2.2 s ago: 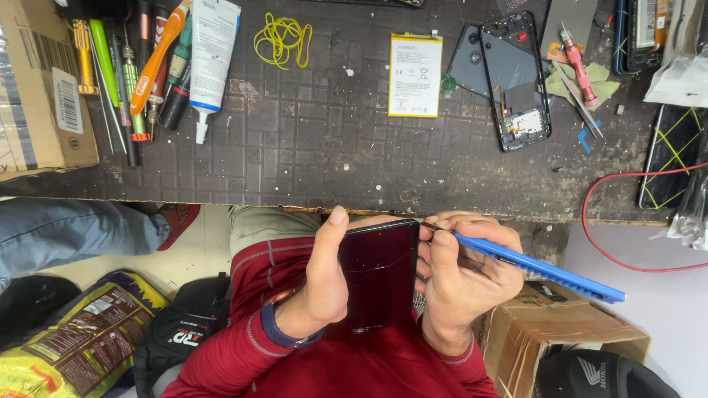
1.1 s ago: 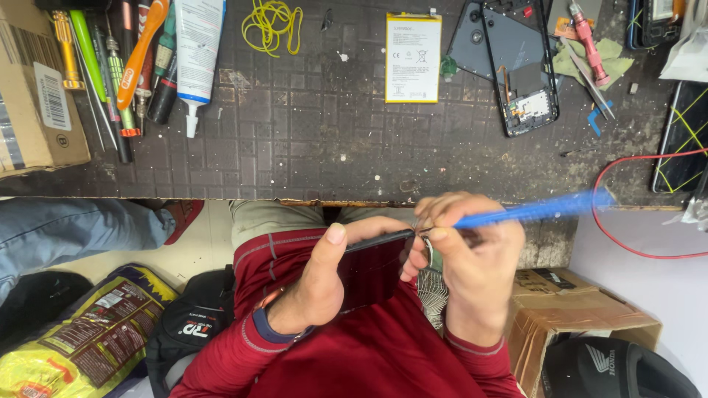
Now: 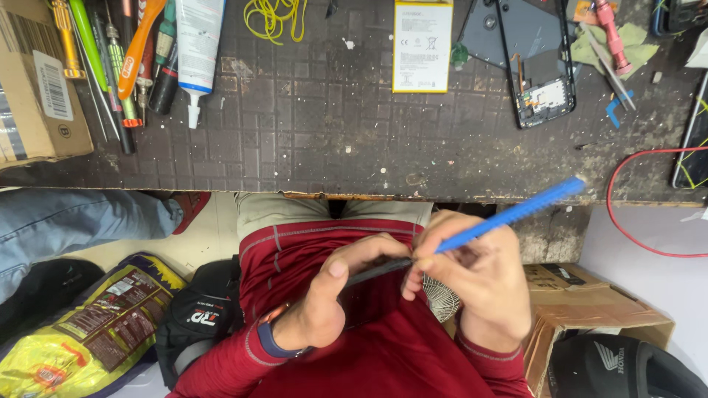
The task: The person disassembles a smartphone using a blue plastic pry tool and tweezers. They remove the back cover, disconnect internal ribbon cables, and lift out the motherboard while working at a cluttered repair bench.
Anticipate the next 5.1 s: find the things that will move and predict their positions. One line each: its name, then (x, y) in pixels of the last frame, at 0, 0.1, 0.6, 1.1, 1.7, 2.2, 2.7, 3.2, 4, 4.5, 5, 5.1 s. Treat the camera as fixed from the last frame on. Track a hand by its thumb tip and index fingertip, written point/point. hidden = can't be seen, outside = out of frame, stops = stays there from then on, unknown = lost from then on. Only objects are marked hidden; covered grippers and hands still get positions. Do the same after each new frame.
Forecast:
smartphone body frame: (374, 281) (367, 283) (361, 280) (361, 280) (357, 285) (351, 285) (345, 283) (337, 280) (356, 286) (367, 286) stops
phone screen panel with orange ribbon cable: (374, 296) (368, 292) (363, 286) (363, 287) (358, 294) (352, 291) (346, 287) (338, 284) (359, 299) (367, 299) stops
blue utility knife: (504, 218) (485, 213) (471, 215) (488, 241) (463, 224) (467, 298) (457, 258) (457, 309) (517, 265) (494, 230) (489, 264) (491, 274)
left hand: (334, 260)/(410, 264) (326, 249)/(399, 258) (322, 247)/(397, 232) (322, 255)/(398, 244) (318, 253)/(394, 260) (308, 249)/(380, 254) (297, 244)/(372, 260) (287, 246)/(361, 252) (310, 264)/(393, 278) (328, 265)/(410, 271) (338, 264)/(411, 266) (340, 266)/(413, 267)
right hand: (420, 257)/(422, 252) (414, 252)/(413, 248) (401, 249)/(402, 244) (398, 254)/(404, 245) (416, 255)/(404, 257) (389, 275)/(395, 268) (394, 282)/(395, 270) (383, 291)/(389, 285) (426, 282)/(441, 271) (409, 274)/(414, 259) (404, 279)/(408, 260) (403, 276)/(410, 260)

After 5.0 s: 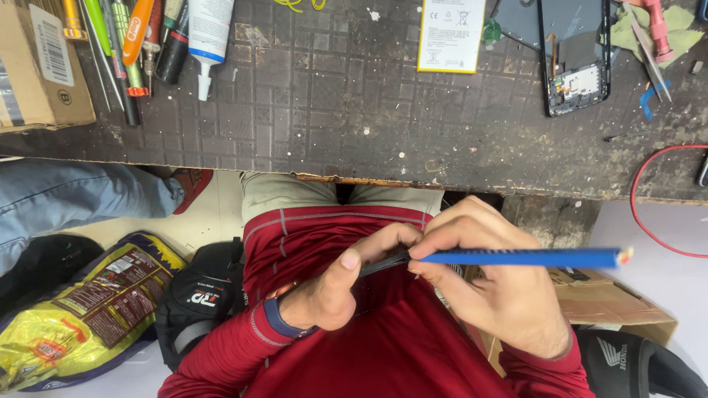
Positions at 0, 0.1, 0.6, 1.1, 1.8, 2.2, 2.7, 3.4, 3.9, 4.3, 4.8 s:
smartphone body frame: (379, 270) (380, 269) (387, 260) (371, 262) (401, 206) (412, 171) (418, 145) (395, 120) (383, 113) stops
phone screen panel with orange ribbon cable: (379, 284) (380, 285) (383, 283) (370, 275) (400, 228) (417, 192) (421, 182) (430, 266) (437, 265) (432, 289) (566, 318)
blue utility knife: (520, 258) (522, 268) (514, 308) (615, 106) (675, 114) stops
left hand: (352, 251)/(423, 256) (353, 253)/(425, 257) (360, 251)/(431, 252) (328, 224)/(412, 242) (380, 168)/(440, 178) (407, 104)/(468, 132) (404, 61)/(466, 96) (356, 24)/(436, 54) (328, 23)/(412, 37) (320, 32)/(404, 33) (322, 35)/(408, 41)
right hand: (417, 268)/(423, 249) (416, 266)/(425, 249) (413, 274)/(421, 253) (523, 142)/(547, 115) (435, 209)/(453, 173) (445, 156)/(464, 137) (460, 160)/(474, 145) (489, 312)/(497, 304) (502, 322)/(499, 318) (450, 358)/(462, 354) (674, 397)/(671, 381)

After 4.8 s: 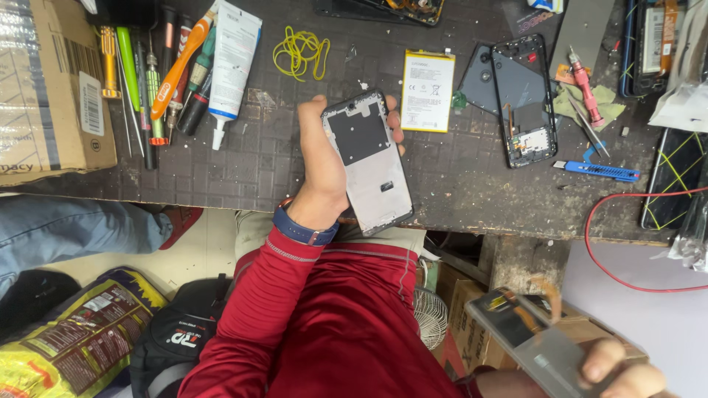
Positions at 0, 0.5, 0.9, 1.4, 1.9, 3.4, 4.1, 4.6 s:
smartphone body frame: (368, 163) (365, 167) (364, 167) (365, 167) (369, 167) (375, 198) (380, 194) (363, 173)
phone screen panel with orange ribbon cable: (542, 352) (566, 318) (595, 280) (651, 203) outside (514, 22) stops
left hand: (319, 95)/(391, 102) (318, 98)/(391, 108) (318, 99)/(391, 111) (320, 100)/(391, 110) (325, 100)/(395, 109) (319, 128)/(403, 132) (380, 188)/(383, 171) (364, 164)/(360, 148)
right hand: outside outside (674, 379)/(682, 376) (631, 187)/(662, 201) (485, 1)/outside (399, 226)/(394, 193) (428, 233)/(425, 220) (593, 147)/(603, 142)

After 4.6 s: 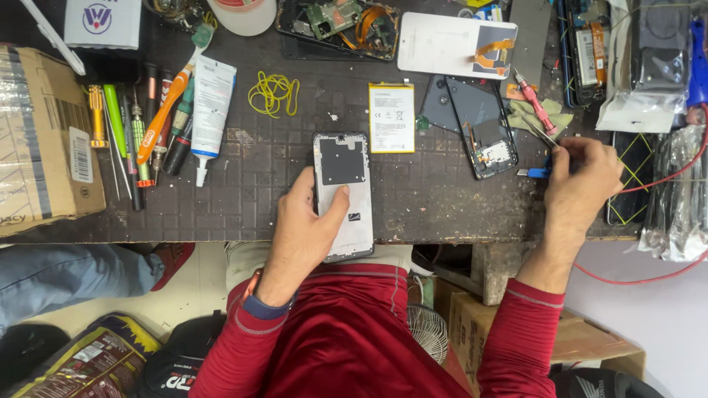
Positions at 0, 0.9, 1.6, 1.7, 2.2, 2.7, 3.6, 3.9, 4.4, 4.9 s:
metal tweezers: (542, 134) (652, 233) (437, 264) (428, 264) (417, 267) (406, 270) (394, 266) (395, 260) (409, 263) (407, 278)
right hand: (558, 153)/(565, 148) (641, 229)/(661, 229) (410, 253)/(424, 248) (403, 252)/(417, 248) (396, 246)/(408, 247) (390, 246)/(401, 249) (383, 244)/(389, 246) (383, 242)/(387, 242) (392, 241)/(400, 240) (391, 254)/(401, 258)

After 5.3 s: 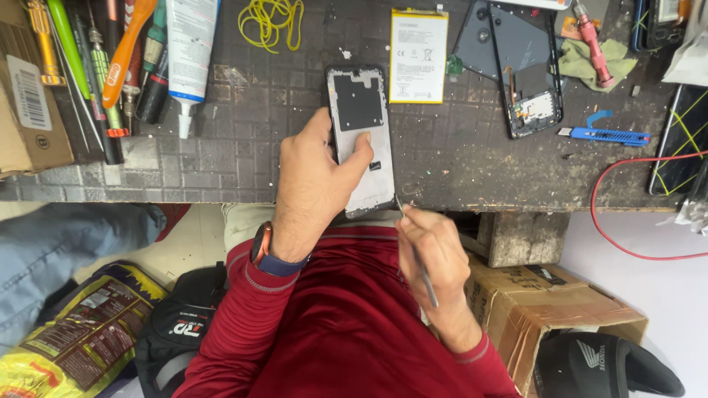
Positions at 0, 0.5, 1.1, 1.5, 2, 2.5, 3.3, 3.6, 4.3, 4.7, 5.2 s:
smartphone body frame: (361, 140) (362, 148) (364, 149) (364, 149) (363, 149) (364, 148) (363, 154) stops
metal tweezers: (417, 253) (408, 249) (410, 237) (409, 233) (407, 209) (406, 193) (408, 191) (409, 189) (433, 204) (411, 208) (410, 208)
left hand: (364, 137)/(352, 129) (367, 142)/(359, 125) (368, 142)/(359, 129) (368, 143)/(360, 132) (367, 143)/(357, 129) (367, 143)/(358, 127) (366, 150)/(347, 103) (368, 150)/(347, 105) stops
right hand: (399, 219)/(407, 226) (392, 215)/(397, 214) (394, 200)/(400, 203) (393, 196)/(400, 200) (393, 175)/(399, 178) (393, 159)/(400, 163) (392, 155)/(400, 159) (391, 153)/(399, 157) (402, 173)/(419, 169) (392, 170)/(406, 179) (392, 171)/(402, 179)

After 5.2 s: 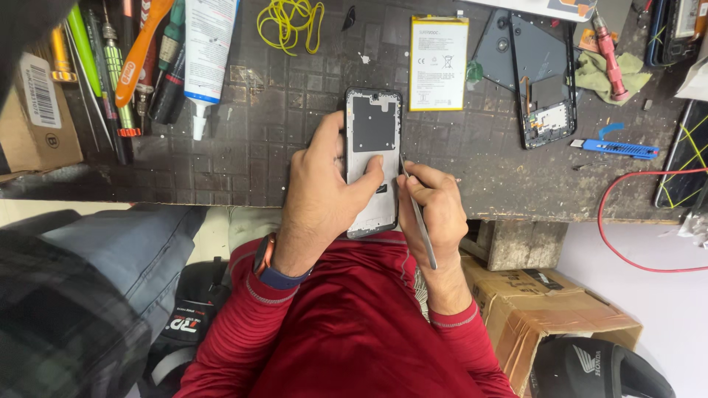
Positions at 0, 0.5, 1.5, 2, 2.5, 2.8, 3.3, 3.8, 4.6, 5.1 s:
smartphone body frame: (373, 163) (375, 165) (383, 201) (355, 197) (350, 175) (347, 156) (350, 159) stops
metal tweezers: (418, 213) (417, 203) (494, 196) (499, 207) (508, 211) (472, 196) (413, 192) (410, 193) (394, 183) (396, 194)
left hand: (379, 155)/(359, 113) (379, 159)/(363, 114) (390, 200)/(381, 155) (360, 197)/(342, 149) (355, 168)/(334, 121) (354, 149)/(332, 119) (360, 148)/(338, 125) (361, 148)/(342, 130) stops
right hand: (400, 176)/(411, 184) (403, 163)/(409, 169) (488, 180)/(475, 162) (491, 190)/(485, 184) (476, 176)/(489, 173) (439, 174)/(461, 171) (395, 162)/(410, 167) (393, 164)/(403, 170) (385, 157)/(388, 153) (388, 166)/(390, 166)

